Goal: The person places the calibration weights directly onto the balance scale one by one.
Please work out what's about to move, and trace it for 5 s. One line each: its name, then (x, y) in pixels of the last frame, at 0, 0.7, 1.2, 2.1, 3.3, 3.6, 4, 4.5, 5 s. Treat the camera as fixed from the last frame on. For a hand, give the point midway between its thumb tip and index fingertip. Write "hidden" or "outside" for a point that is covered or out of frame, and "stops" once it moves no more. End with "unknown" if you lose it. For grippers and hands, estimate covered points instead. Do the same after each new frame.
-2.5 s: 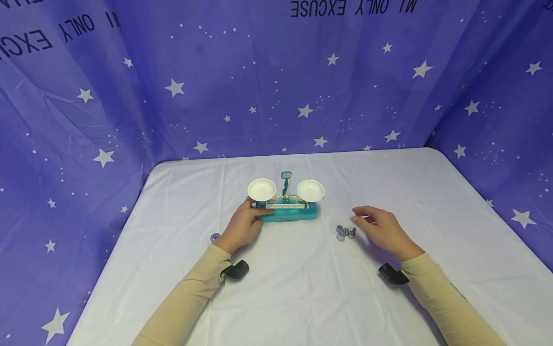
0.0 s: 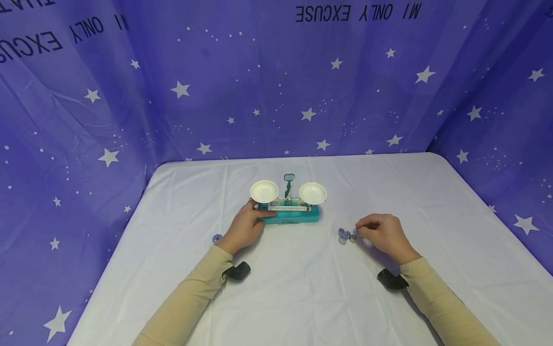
tiny metal calibration weight: (356, 232) (357, 222) (340, 200) (307, 185) (303, 191) stops
right hand: (359, 230) (359, 222) (340, 198) (309, 189) (303, 191) (303, 191) (303, 191) (324, 191) (353, 199)

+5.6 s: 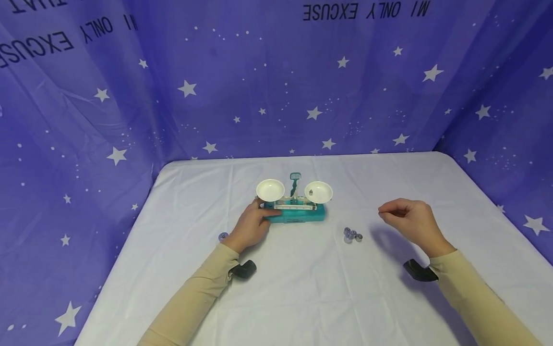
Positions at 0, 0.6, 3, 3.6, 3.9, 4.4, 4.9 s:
small metal calibration weight: (359, 237) (359, 237) (359, 236) (359, 234) (358, 229) (351, 222) (339, 201)
right hand: (380, 214) (372, 224) (361, 234) (361, 232) (359, 227) (351, 220) (338, 201)

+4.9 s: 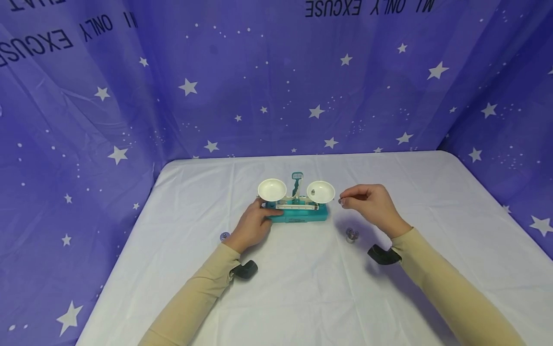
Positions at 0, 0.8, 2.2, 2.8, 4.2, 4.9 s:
small metal calibration weight: (341, 201) (324, 186) (313, 188) stops
right hand: (341, 201) (323, 184) (312, 186) (312, 187) (342, 187) (365, 211)

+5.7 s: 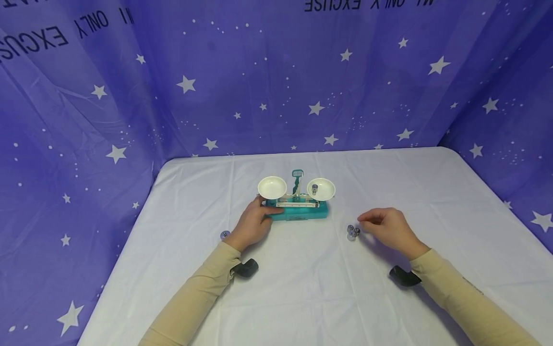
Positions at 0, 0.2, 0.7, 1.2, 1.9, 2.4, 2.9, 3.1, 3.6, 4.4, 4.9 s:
medium metal calibration weight: (356, 231) (356, 231) (356, 231) (355, 231) (357, 229) (357, 223) (357, 217) (356, 215) (353, 206) (336, 188) (325, 182)
right hand: (360, 224) (360, 226) (357, 231) (356, 232) (359, 227) (359, 220) (359, 215) (357, 214) (354, 205) (336, 186) (324, 180)

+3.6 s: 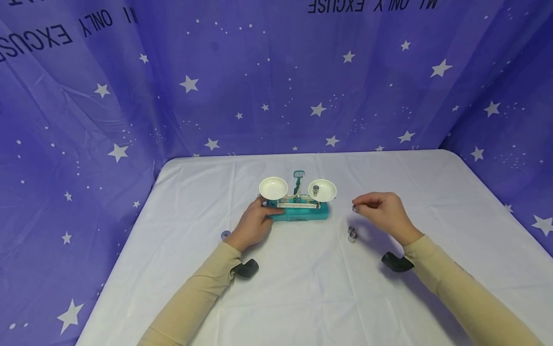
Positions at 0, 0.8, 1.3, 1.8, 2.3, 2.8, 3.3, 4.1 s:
medium metal calibration weight: (354, 208) (338, 189) (326, 183) (321, 184) stops
right hand: (355, 207) (337, 187) (326, 181) (320, 182) (320, 183) (318, 185) (319, 184) (353, 189)

